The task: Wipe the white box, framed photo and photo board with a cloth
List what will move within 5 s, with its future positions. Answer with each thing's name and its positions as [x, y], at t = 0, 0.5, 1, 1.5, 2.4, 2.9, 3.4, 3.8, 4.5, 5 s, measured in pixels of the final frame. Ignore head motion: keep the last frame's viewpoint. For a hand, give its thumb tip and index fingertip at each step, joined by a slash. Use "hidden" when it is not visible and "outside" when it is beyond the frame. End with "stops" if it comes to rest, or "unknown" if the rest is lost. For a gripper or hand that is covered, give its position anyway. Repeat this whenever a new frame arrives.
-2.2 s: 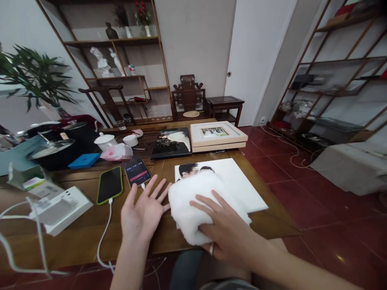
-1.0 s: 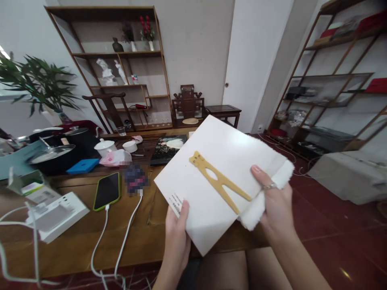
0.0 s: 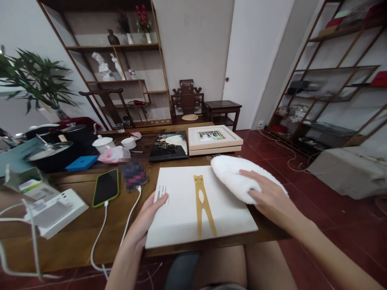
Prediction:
white fluffy cloth: [245, 178] [233, 185] [233, 184] [228, 173] [235, 193] [227, 180] [223, 173] [247, 220] [226, 180] [221, 173]
left hand: [172, 194]/[170, 186] [176, 201]/[171, 194] [177, 205]/[166, 196] [174, 201]/[177, 189] [172, 201]/[172, 188] stops
right hand: [256, 191]/[249, 200] [244, 206]/[228, 204] [238, 205]/[224, 200] [232, 186]/[218, 181] [248, 217]/[233, 216] [231, 197]/[220, 194] [225, 186]/[213, 183] [262, 252]/[233, 245] [226, 198]/[216, 194] [223, 185]/[212, 182]

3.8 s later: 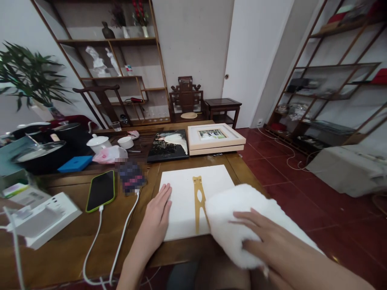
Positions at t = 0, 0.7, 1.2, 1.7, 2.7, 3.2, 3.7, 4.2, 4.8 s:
white fluffy cloth: [254, 226] [229, 181] [223, 174] [241, 212] [223, 197] [215, 189] [214, 187] [214, 204] [205, 180]
right hand: [271, 262]/[239, 254] [230, 201]/[219, 196] [226, 187]/[214, 184] [248, 247]/[224, 242] [222, 224]/[210, 217] [207, 213]/[197, 206] [212, 208]/[200, 201] [197, 233]/[189, 227] [197, 199]/[187, 191]

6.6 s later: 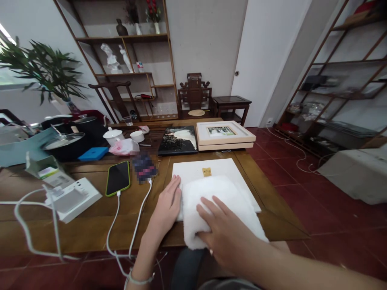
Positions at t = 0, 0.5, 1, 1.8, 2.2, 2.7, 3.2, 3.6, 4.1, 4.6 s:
white fluffy cloth: [220, 212] [199, 177] [210, 169] [238, 171] [243, 186] [245, 186] [239, 172] [246, 188] [234, 170] [242, 203]
left hand: [180, 188]/[181, 179] [175, 186]/[173, 171] [183, 189]/[185, 181] stops
right hand: [201, 245]/[198, 236] [192, 200]/[186, 196] [202, 178]/[198, 177] [239, 186]/[229, 183] [248, 207]/[234, 204] [242, 198]/[230, 196] [240, 185]/[227, 181] [247, 209]/[234, 206] [234, 182]/[224, 180] [243, 225]/[225, 219]

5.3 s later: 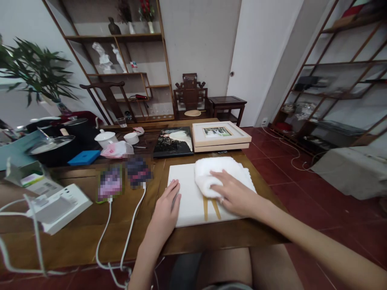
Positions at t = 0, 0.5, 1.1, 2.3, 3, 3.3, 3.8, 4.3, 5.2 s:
white fluffy cloth: [222, 178] [216, 175] [225, 217] [210, 167] [210, 177] [190, 168] [226, 163] [243, 200] [244, 199]
right hand: [221, 198]/[208, 192] [215, 191]/[203, 187] [217, 258]/[204, 248] [200, 180]/[191, 173] [216, 192]/[208, 194] [187, 179]/[181, 181] [228, 174]/[219, 173] [257, 225]/[241, 227] [264, 229]/[251, 231]

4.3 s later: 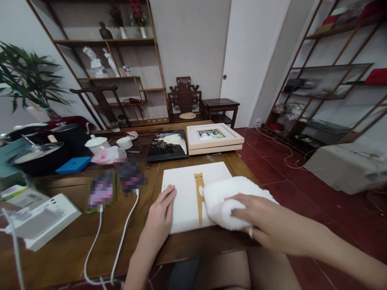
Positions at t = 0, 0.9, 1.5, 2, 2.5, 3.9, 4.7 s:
white fluffy cloth: [237, 203] [238, 202] [233, 183] [230, 180] [238, 219] [209, 169] [204, 172]
right hand: [250, 228]/[236, 231] [257, 231]/[245, 234] [239, 201]/[226, 201] [217, 178]/[216, 183] [240, 253]/[217, 250] [198, 180]/[191, 179] [195, 185]/[187, 183]

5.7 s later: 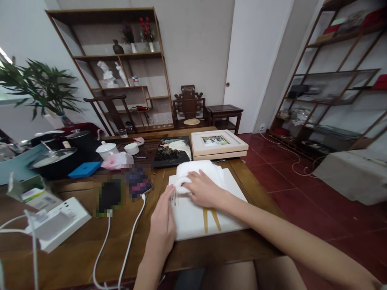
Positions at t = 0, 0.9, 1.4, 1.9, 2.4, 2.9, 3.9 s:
white fluffy cloth: [200, 177] [187, 178] [221, 173] [226, 180] [235, 199] [235, 194] [237, 215]
left hand: [170, 203]/[175, 188] [180, 205]/[184, 196] stops
right hand: [190, 192]/[183, 189] [180, 190]/[175, 193] [216, 178]/[213, 180] [228, 194]/[214, 189] [254, 222]/[235, 225] [246, 218]/[226, 215] [250, 246]/[223, 244]

